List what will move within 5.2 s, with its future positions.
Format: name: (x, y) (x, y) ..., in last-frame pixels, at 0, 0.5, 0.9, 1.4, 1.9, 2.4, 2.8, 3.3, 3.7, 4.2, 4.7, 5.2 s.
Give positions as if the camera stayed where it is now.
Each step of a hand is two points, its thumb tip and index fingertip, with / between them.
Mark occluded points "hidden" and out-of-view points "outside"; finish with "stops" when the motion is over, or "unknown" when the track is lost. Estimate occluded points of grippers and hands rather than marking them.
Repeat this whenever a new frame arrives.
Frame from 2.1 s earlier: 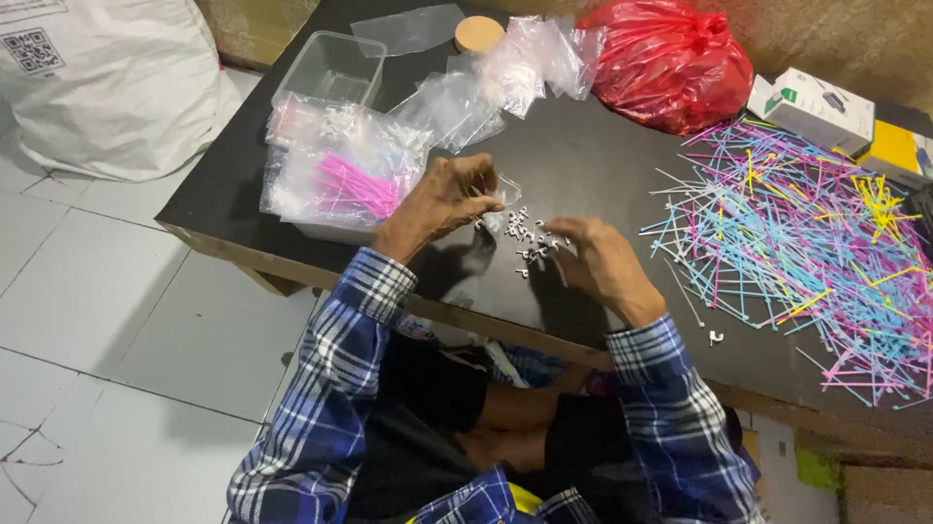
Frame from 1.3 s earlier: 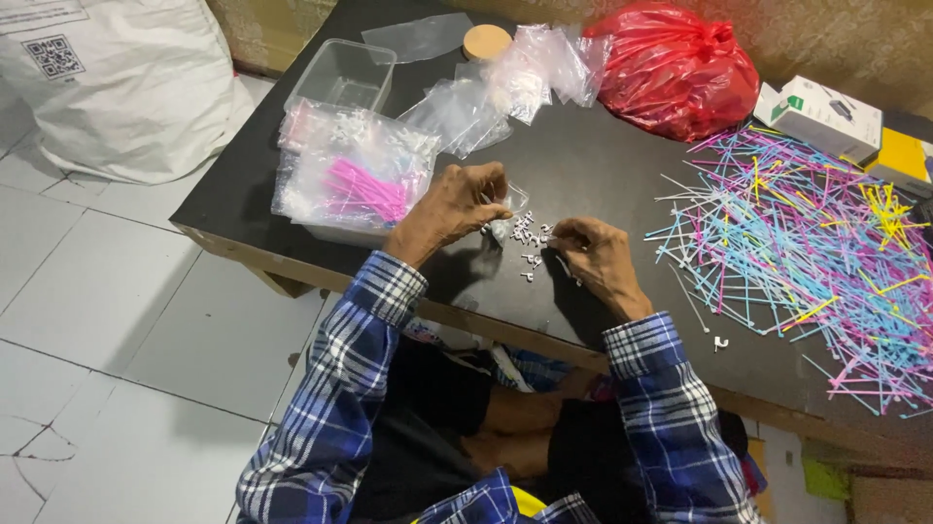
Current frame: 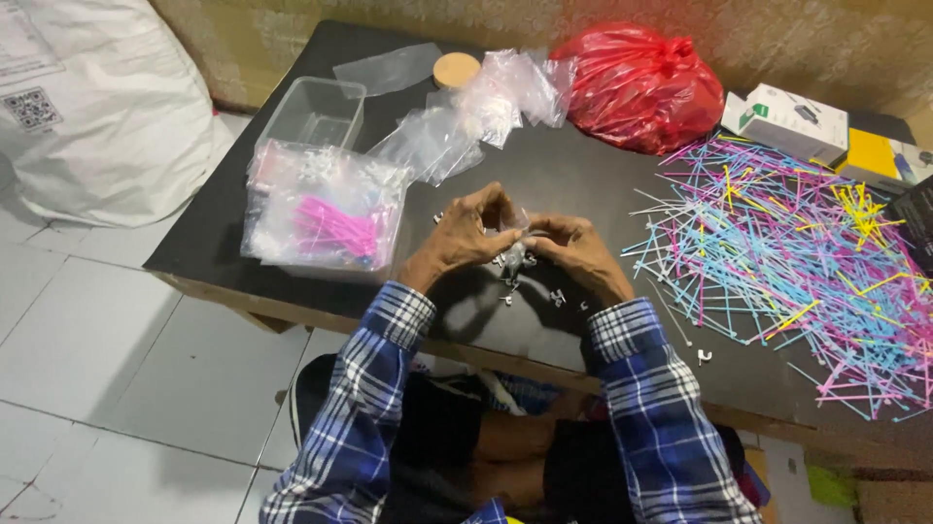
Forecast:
small zip bag of white clips: (512, 245) (532, 208) (535, 202) (535, 203) (532, 214) (533, 216) (538, 220) (532, 221) (455, 193) (363, 179) (363, 183) (366, 175)
left hand: (520, 234)/(509, 217) (531, 224)/(522, 212) (534, 215)/(523, 188) (532, 217)/(526, 197) (530, 213)/(523, 207) (529, 213)/(523, 214) (535, 217)/(526, 211) (524, 221)/(516, 211) (450, 205)/(431, 202) (364, 217)/(356, 199) (371, 212)/(363, 195) (372, 207)/(364, 191)
right hand: (526, 247)/(523, 233) (543, 205)/(545, 198) (529, 223)/(537, 204) (544, 205)/(543, 200) (540, 214)/(542, 206) (536, 230)/(543, 210) (540, 236)/(544, 219) (547, 231)/(556, 215) (476, 189)/(485, 171) (380, 175)/(390, 163) (386, 188)/(385, 175) (387, 186)/(386, 166)

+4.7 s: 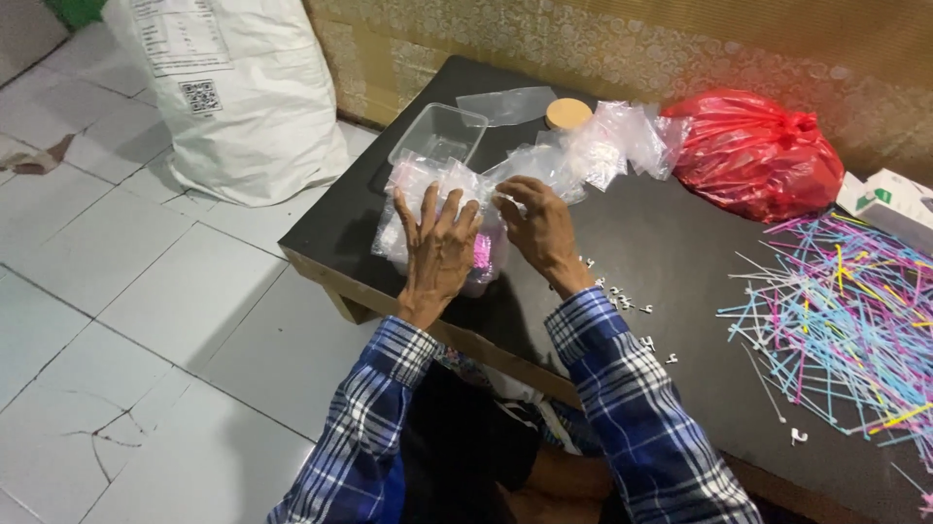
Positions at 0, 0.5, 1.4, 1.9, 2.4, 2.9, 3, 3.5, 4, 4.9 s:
clear plastic bag: hidden hidden (535, 172) (535, 172) (549, 169) (632, 206) (649, 207) (690, 228) (684, 214) (677, 220)
left hand: (480, 218)/(474, 202) (484, 213)/(477, 199) (551, 244)/(558, 229) (553, 238)/(554, 228) (560, 236)/(556, 223) (587, 239)/(577, 219) (613, 240)/(604, 221) (654, 225)/(666, 210) (666, 215)/(653, 179) (655, 202)/(635, 183)
right hand: (496, 200)/(496, 188) (497, 197)/(500, 180) (553, 204)/(544, 186) (544, 202)/(539, 199) (570, 182)/(570, 172) (665, 223)/(660, 210) (677, 227)/(672, 216) (722, 233)/(732, 218) (708, 231)/(710, 233) (724, 229)/(725, 228)

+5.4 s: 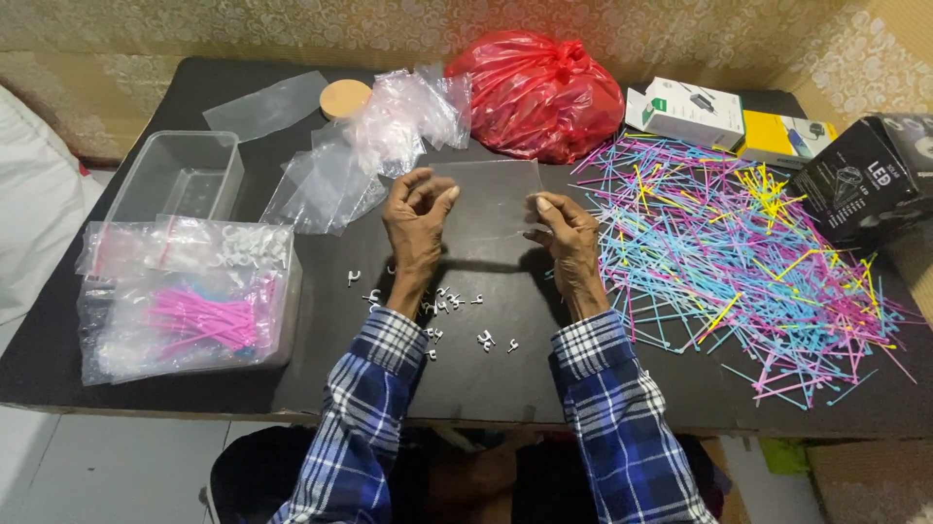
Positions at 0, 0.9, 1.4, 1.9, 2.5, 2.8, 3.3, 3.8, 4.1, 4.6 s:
clear plastic bag: (487, 201) (505, 206) (500, 199) (500, 192) (498, 188) (506, 171) (496, 176) (503, 189) (526, 210) (550, 237)
left hand: (457, 187)/(428, 168) (513, 213)/(509, 212) (511, 212)/(511, 209) (506, 211)/(491, 200) (483, 208)/(493, 166) (488, 210)/(486, 169) (485, 209)/(493, 184) (489, 210)/(489, 210) (510, 231)/(511, 229) (533, 227)/(528, 240)
right hand: (540, 201)/(533, 197) (518, 213)/(518, 210) (520, 207)/(519, 207) (524, 208)/(521, 206) (514, 211)/(505, 211) (497, 221)/(510, 187) (527, 204)/(518, 199) (531, 210)/(546, 177) (544, 206)/(542, 195) (545, 237)/(576, 195)

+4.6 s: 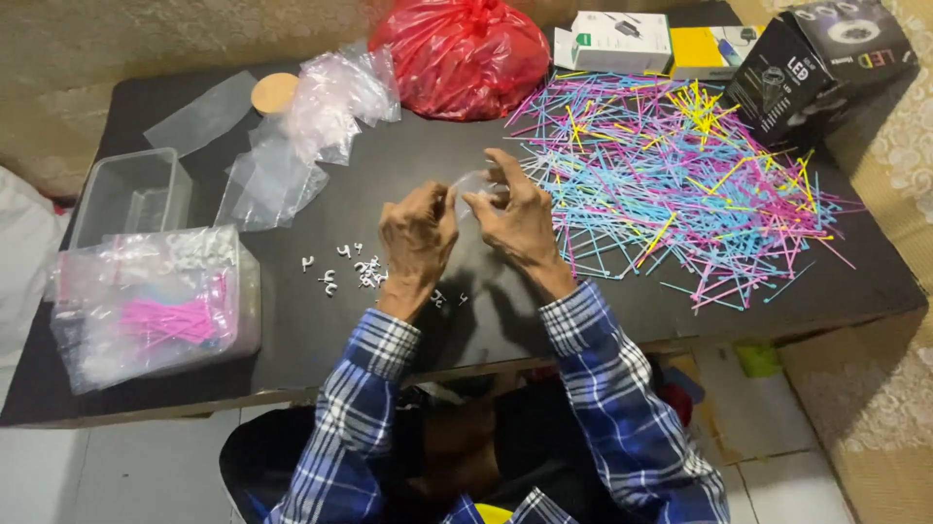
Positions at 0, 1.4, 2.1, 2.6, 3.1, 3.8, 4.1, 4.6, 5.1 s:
clear plastic bag: (469, 195) (492, 235) (491, 234) (486, 234) stops
left hand: (452, 189)/(451, 202) (479, 219)/(476, 237) (476, 218)/(475, 234) (472, 221)/(471, 237) stops
right hand: (468, 196)/(486, 151) (590, 225)/(587, 217) (596, 224)/(591, 214) (571, 205)/(565, 200) (593, 203)/(587, 200) (571, 243)/(572, 243) (561, 230)/(569, 232) (579, 221)/(566, 215) (566, 256)/(539, 236)

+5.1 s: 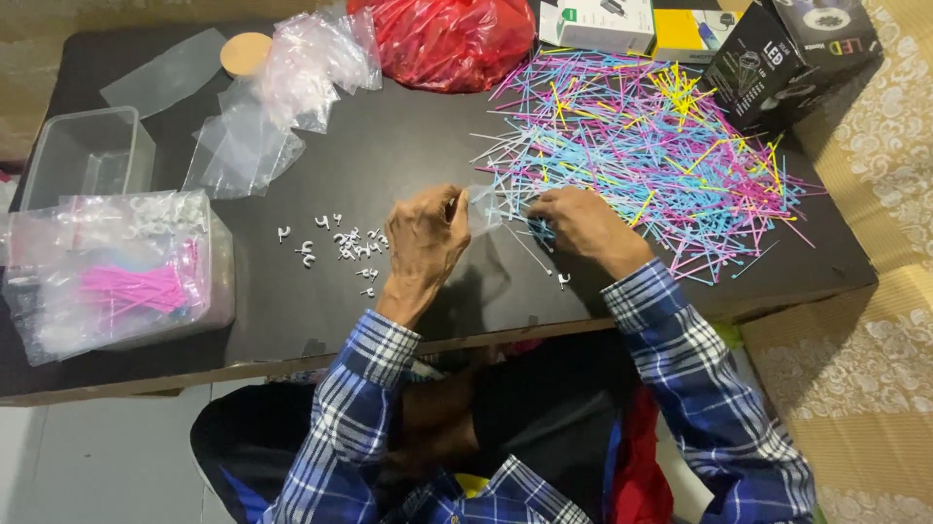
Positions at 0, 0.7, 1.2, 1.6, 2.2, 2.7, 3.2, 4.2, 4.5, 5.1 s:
clear plastic bag: (480, 208) (479, 207) (483, 207) (480, 207) (482, 206) (476, 200) (475, 198) (473, 187) (463, 183) (454, 182)
small bunch of blue cable ties: hidden hidden hidden hidden (586, 194) (557, 203) (584, 168) (501, 161) (469, 191) (459, 198)
left hand: (464, 194)/(463, 201) (462, 196)/(461, 200) (461, 192)/(466, 198) (466, 193)/(464, 200) (465, 192)/(465, 198) (459, 186)/(458, 192) (457, 188)/(457, 192) (453, 175)/(456, 180) (445, 169)/(449, 171) (436, 174)/(438, 175)
right hand: (554, 228)/(527, 207) (567, 168)/(572, 161) (607, 185)/(608, 171) (591, 194)/(581, 187) (591, 206)/(576, 181) (567, 206)/(563, 207) (590, 171)/(585, 163) (509, 157)/(518, 148) (482, 177)/(476, 152) (536, 186)/(530, 186)

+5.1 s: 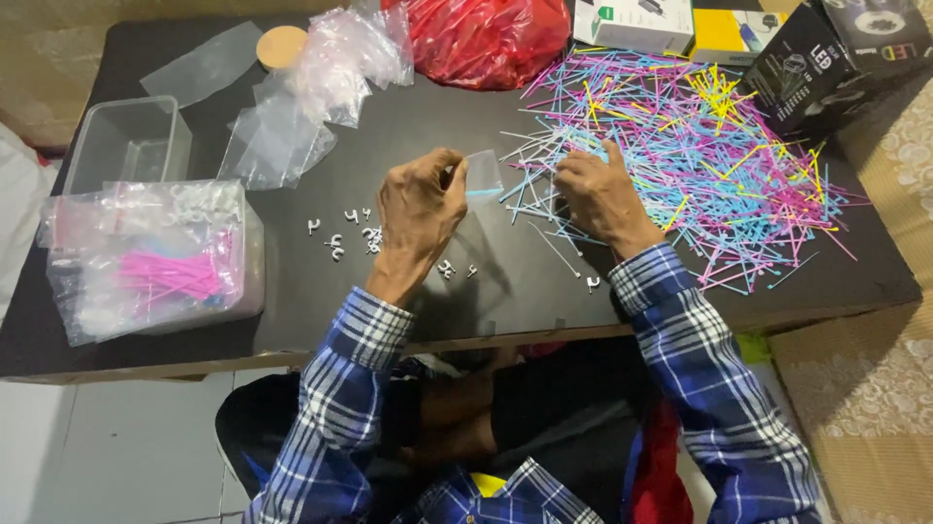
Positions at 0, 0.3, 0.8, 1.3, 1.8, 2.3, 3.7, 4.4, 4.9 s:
clear plastic bag: (480, 176) (480, 177) (477, 177) (477, 176) (475, 176) (485, 180) (494, 177) (515, 189) (518, 191)
small bunch of blue cable ties: (484, 192) (483, 193) (481, 194) (481, 193) (478, 192) (488, 195) (498, 192) (515, 203) (516, 204)
blue cable tie: hidden (573, 148) (614, 129) (531, 178) (521, 170) (569, 151) (498, 187) (516, 198) (517, 201)
left hand: (462, 167)/(465, 168) (461, 167)/(464, 169) (457, 169)/(461, 167) (459, 168)/(462, 169) (458, 165)/(459, 164) (466, 170)/(472, 170) (475, 165)/(481, 161) (498, 177)/(503, 178) (497, 179)/(502, 180)
right hand: (561, 184)/(555, 184) (576, 152)/(574, 142) (615, 126)/(619, 122) (559, 200)/(528, 179) (533, 185)/(524, 191) (581, 152)/(580, 142) (621, 171)/(616, 163) (631, 174)/(623, 167) (666, 170)/(654, 150)

